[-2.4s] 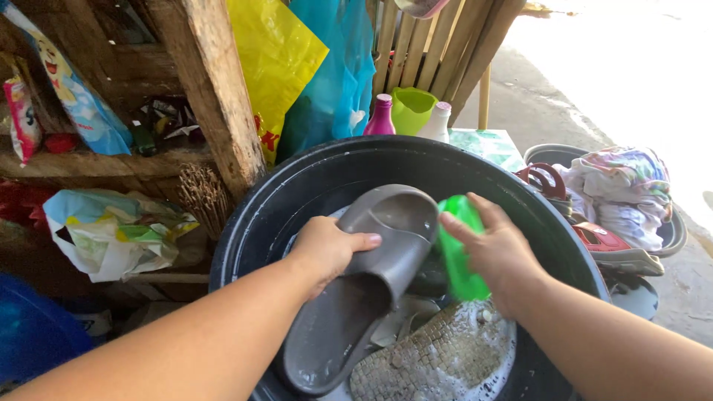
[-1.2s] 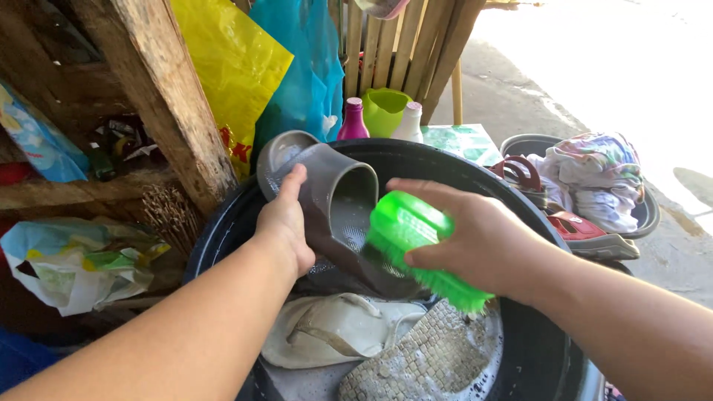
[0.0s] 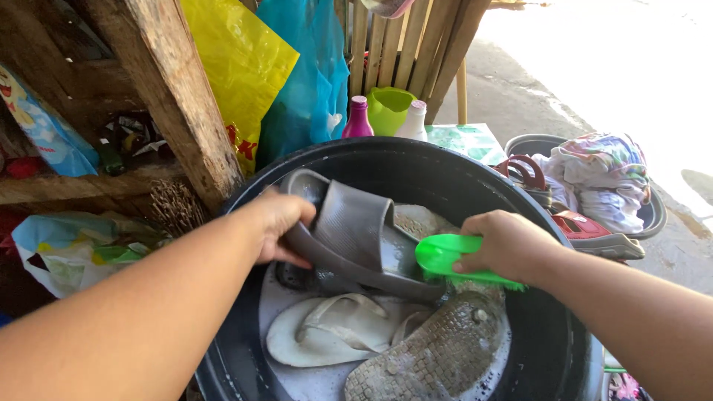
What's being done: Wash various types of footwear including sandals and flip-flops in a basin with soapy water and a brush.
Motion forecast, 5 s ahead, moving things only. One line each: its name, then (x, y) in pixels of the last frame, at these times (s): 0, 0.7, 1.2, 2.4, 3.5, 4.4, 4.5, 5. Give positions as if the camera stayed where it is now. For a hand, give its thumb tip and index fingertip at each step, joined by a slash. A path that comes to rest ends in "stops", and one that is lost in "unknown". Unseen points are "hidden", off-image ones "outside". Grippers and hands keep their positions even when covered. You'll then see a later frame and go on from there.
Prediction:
gray slide sandal: (359, 243) (351, 262) (367, 203) (340, 243) (355, 267) (318, 270) (320, 262) (325, 251)
green scrub brush: (459, 260) (447, 267) (466, 174) (387, 226) (468, 267) (453, 251) (442, 233) (424, 271)
left hand: (312, 216)/(307, 209) (294, 256)/(281, 236) (320, 193)/(318, 162) (301, 250)/(305, 223) (301, 274)/(302, 228) (265, 240)/(265, 237) (267, 226)/(269, 231) (275, 207)/(277, 224)
right hand: (453, 272)/(459, 247) (458, 287)/(466, 262) (447, 163)/(468, 116) (371, 221)/(373, 202) (444, 256)/(442, 238) (448, 242)/(429, 230) (436, 229)/(423, 212) (390, 253)/(399, 236)

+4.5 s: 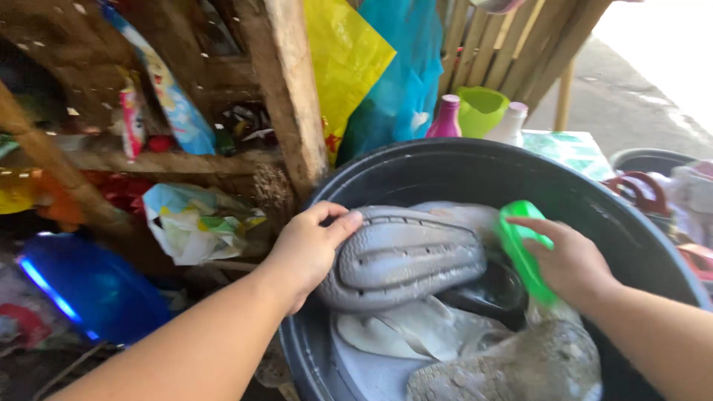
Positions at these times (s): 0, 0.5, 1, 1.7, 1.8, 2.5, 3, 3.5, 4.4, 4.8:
gray slide sandal: (401, 258) (404, 249) (388, 251) (364, 246) (363, 248) (398, 249) (406, 252) (407, 255) (421, 218) (359, 220)
green scrub brush: (526, 250) (505, 285) (467, 272) (395, 241) (393, 243) (471, 254) (502, 275) (504, 271) (515, 300) (403, 204)
left hand: (357, 217)/(356, 222) (363, 201)/(361, 217) (362, 208)/(358, 217) (365, 203)/(364, 219) (365, 203)/(364, 219) (365, 205)/(364, 223) (363, 205)/(362, 223) (366, 206)/(366, 225) (381, 237)/(379, 188) (369, 238)/(377, 209)
right hand: (520, 244)/(506, 225) (470, 261)/(480, 245) (446, 254)/(459, 234) (384, 244)/(397, 217) (366, 252)/(369, 221) (455, 237)/(466, 221) (483, 253)/(489, 236) (484, 250)/(493, 233) (494, 267)/(505, 259) (398, 205)/(409, 164)

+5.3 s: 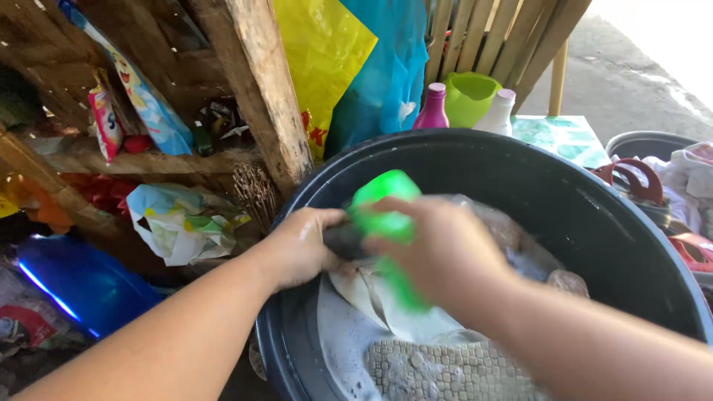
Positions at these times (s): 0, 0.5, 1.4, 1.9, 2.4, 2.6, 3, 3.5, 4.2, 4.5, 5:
gray slide sandal: (348, 239) (398, 230) (427, 209) (451, 222) (445, 240) (436, 181) (414, 224) (388, 189) (433, 226) (438, 274) (445, 267)
green scrub brush: (389, 232) (519, 262) (460, 197) (501, 189) (502, 196) (446, 255) (470, 218) (435, 238) (481, 199) (568, 254) (565, 310)
left hand: (353, 278)/(363, 234) (373, 253)/(371, 271) (406, 182)/(449, 180) (426, 190)/(473, 185) (414, 210)/(461, 209) (399, 192)/(459, 200) (392, 176)/(459, 187) (370, 150)/(457, 166) (404, 191)/(469, 199) (398, 286)/(404, 295) (377, 257)/(370, 249)
right hand: (382, 239)/(391, 204) (509, 251)/(527, 237) (441, 189)/(439, 156) (478, 166)/(480, 141) (481, 171)/(487, 147) (417, 240)/(416, 194) (463, 184)/(470, 150) (401, 229)/(403, 186) (460, 171)/(468, 143) (542, 238)/(564, 196) (547, 285)/(534, 253)

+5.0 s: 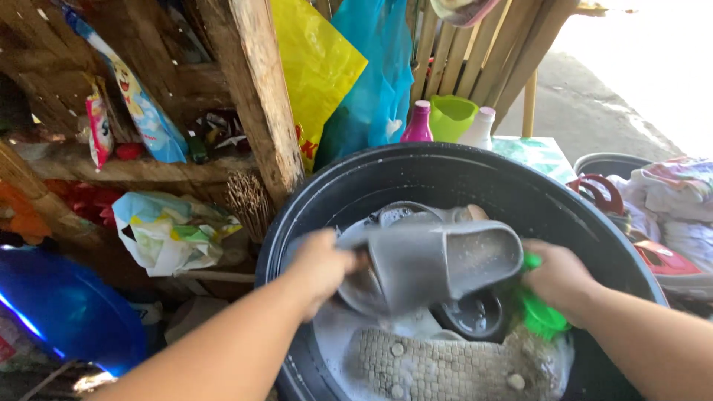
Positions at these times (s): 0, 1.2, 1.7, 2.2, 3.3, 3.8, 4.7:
gray slide sandal: (429, 263) (392, 265) (391, 273) (388, 272) (411, 246) (416, 203) (385, 228)
green scrub brush: (538, 301) (442, 254) (448, 266) (532, 286) (489, 250) (375, 224) (521, 263)
left hand: (365, 256)/(358, 249) (347, 250)/(370, 222) (344, 255)/(373, 233) (336, 243)/(344, 226) (376, 253)/(365, 222) (361, 228)/(383, 233) (338, 222)/(342, 208)
right hand: (521, 278)/(508, 250) (418, 242)/(414, 214) (429, 258)/(417, 230) (519, 262)/(526, 238) (445, 251)/(462, 250) (366, 248)/(376, 194) (500, 255)/(507, 235)

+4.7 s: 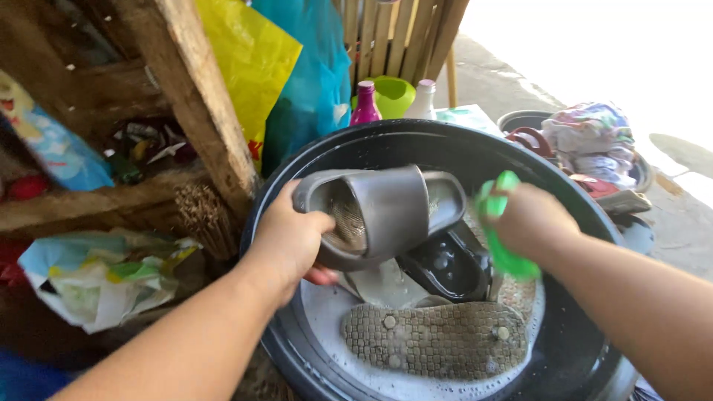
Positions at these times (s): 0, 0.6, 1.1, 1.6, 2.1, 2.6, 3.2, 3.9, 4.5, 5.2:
gray slide sandal: (381, 215) (379, 234) (396, 237) (404, 238) (400, 233) (430, 155) (388, 200) (390, 185) (394, 208) (440, 226)
green scrub brush: (501, 225) (439, 202) (485, 247) (492, 241) (495, 242) (473, 264) (468, 269) (448, 243) (497, 227) hidden
left hand: (333, 217)/(330, 204) (333, 229)/(324, 217) (338, 233)/(334, 223) (346, 232)/(348, 216) (345, 225)/(343, 208) (441, 225)/(427, 236) (381, 233)/(384, 208) (384, 225)/(388, 194) (380, 226)/(396, 223) (536, 229)/(453, 205)
right hand: (483, 221)/(483, 203) (428, 189)/(420, 172) (462, 240)/(457, 224) (473, 233)/(463, 221) (485, 267)/(459, 231) (433, 208)/(423, 233) (476, 269)/(459, 253) (428, 259)/(402, 235) (480, 219)/(463, 215) (463, 177)/(413, 228)

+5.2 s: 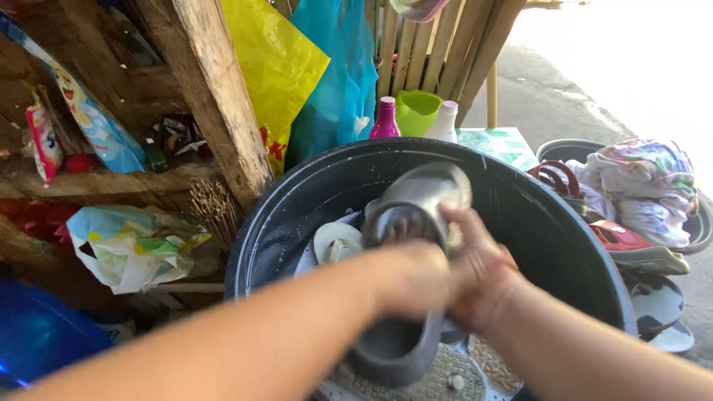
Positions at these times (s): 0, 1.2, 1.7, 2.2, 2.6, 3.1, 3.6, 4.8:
gray slide sandal: (410, 251) (353, 236) (331, 265) (347, 296) (362, 288) (375, 237) (366, 242) (384, 271)
green scrub brush: hidden (438, 238) (475, 266) (392, 202) (415, 215) (469, 139) (412, 209) (453, 247)
left hand: (499, 270)/(434, 230) (366, 182)/(367, 184) (354, 212)/(324, 201) (365, 228)/(343, 224) (386, 232)/(365, 223) (387, 190)/(369, 175) (340, 209)/(335, 178) (335, 255)/(344, 237)
right hand: (437, 204)/(386, 249) (440, 196)/(412, 206) (461, 311)/(457, 257) (394, 221)/(404, 155) (409, 237)/(416, 196) (458, 149)/(475, 129) (384, 214)/(410, 183) (429, 237)/(460, 209)

